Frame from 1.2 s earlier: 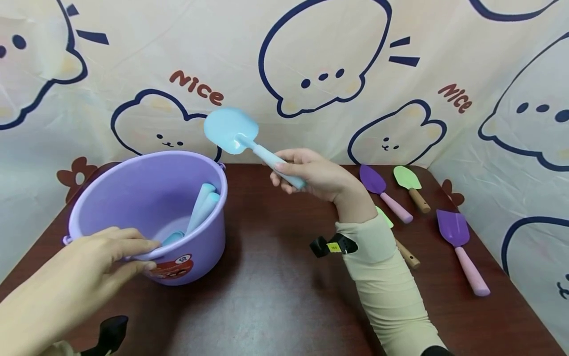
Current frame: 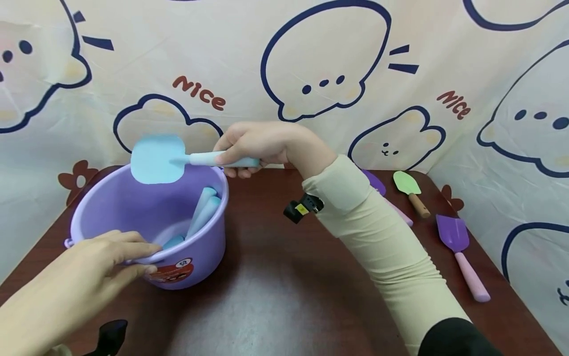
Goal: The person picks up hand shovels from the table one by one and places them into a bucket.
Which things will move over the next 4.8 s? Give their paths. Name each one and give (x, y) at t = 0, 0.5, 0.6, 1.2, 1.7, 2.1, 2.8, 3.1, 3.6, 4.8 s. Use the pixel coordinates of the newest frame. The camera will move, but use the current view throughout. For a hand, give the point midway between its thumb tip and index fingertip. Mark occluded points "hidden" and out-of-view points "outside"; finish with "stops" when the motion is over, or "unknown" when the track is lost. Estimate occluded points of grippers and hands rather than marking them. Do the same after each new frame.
light blue plastic shovel: (188, 159) (176, 165) (174, 171) (165, 187) (163, 194) (177, 196) (192, 207) (193, 202) (197, 194) (209, 187)
right hand: (213, 169) (194, 164) (189, 166) (167, 178) (156, 182) (164, 185) (185, 194) (187, 185) (189, 172) (345, 173)

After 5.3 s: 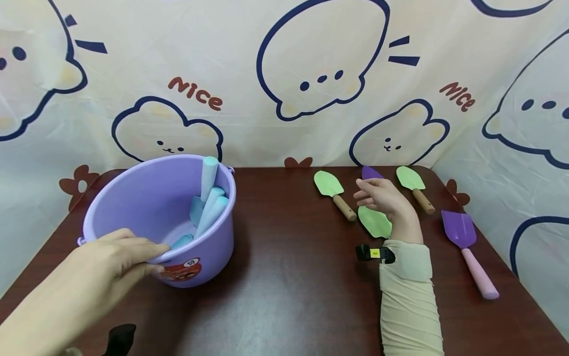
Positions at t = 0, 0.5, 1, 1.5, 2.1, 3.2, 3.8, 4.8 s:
green shovel with wooden handle: (334, 195) (334, 195) (333, 195) (334, 195) (336, 194) (335, 187) (342, 176) (344, 171)
right hand: (352, 181) (344, 188) (332, 200) (329, 197) (325, 197) (323, 193) (327, 182) (326, 175)

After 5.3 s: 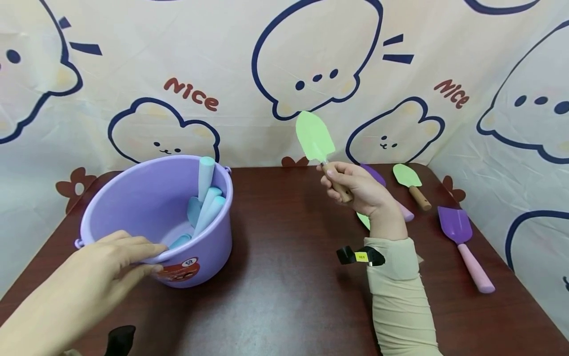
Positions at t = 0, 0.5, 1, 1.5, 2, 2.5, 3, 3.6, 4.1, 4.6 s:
green shovel with wooden handle: (324, 160) (307, 154) (285, 147) (248, 141) (209, 154) (186, 169) (170, 193) (187, 214) (189, 226) (184, 233)
right hand: (317, 172) (302, 168) (282, 162) (249, 157) (222, 167) (203, 174) (179, 195) (176, 199) (184, 215) (180, 223)

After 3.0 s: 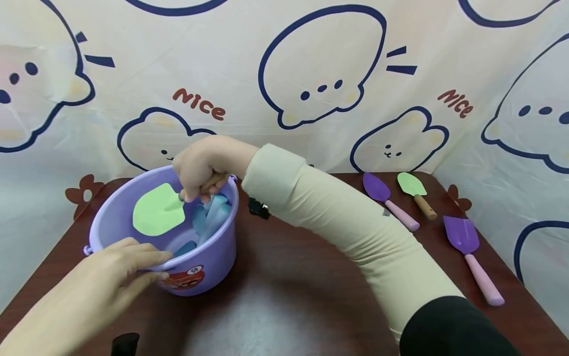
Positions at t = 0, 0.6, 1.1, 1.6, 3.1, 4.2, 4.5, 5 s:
green shovel with wooden handle: (178, 200) (194, 221) (195, 232) (190, 239) stops
right hand: (187, 202) (183, 205) (191, 222) (187, 229) (247, 177) (383, 178) (394, 178) (404, 183)

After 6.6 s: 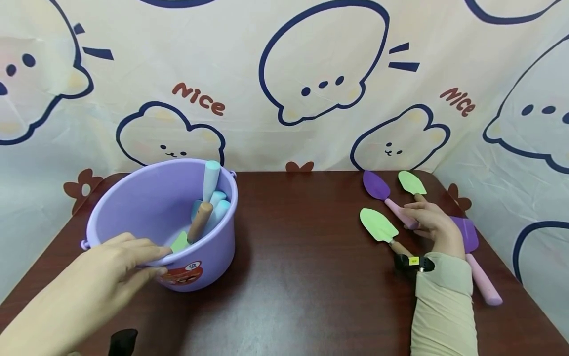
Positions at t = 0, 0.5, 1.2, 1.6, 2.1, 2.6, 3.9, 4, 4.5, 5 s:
pointed purple shovel with pink handle: (389, 201) (387, 200) (388, 199) (387, 198) (387, 198) (387, 191) (391, 166) (390, 165) (374, 159) (347, 159)
right hand: (396, 209) (388, 208) (382, 208) (383, 209) (383, 208) (384, 203) (390, 183) (389, 182) (377, 178) (354, 180)

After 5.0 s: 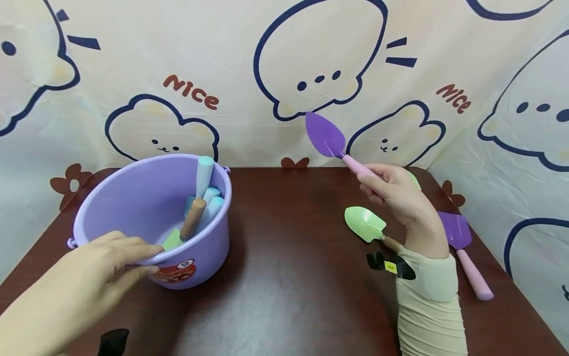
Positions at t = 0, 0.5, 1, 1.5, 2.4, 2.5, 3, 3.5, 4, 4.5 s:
pointed purple shovel with pink handle: (346, 158) (310, 164) (285, 167) (274, 158) (235, 157) (232, 157) (209, 162) (188, 177) (178, 203) (174, 218)
right hand: (350, 177) (321, 184) (303, 184) (290, 172) (257, 163) (255, 162) (233, 165) (206, 173) (177, 195) (168, 207)

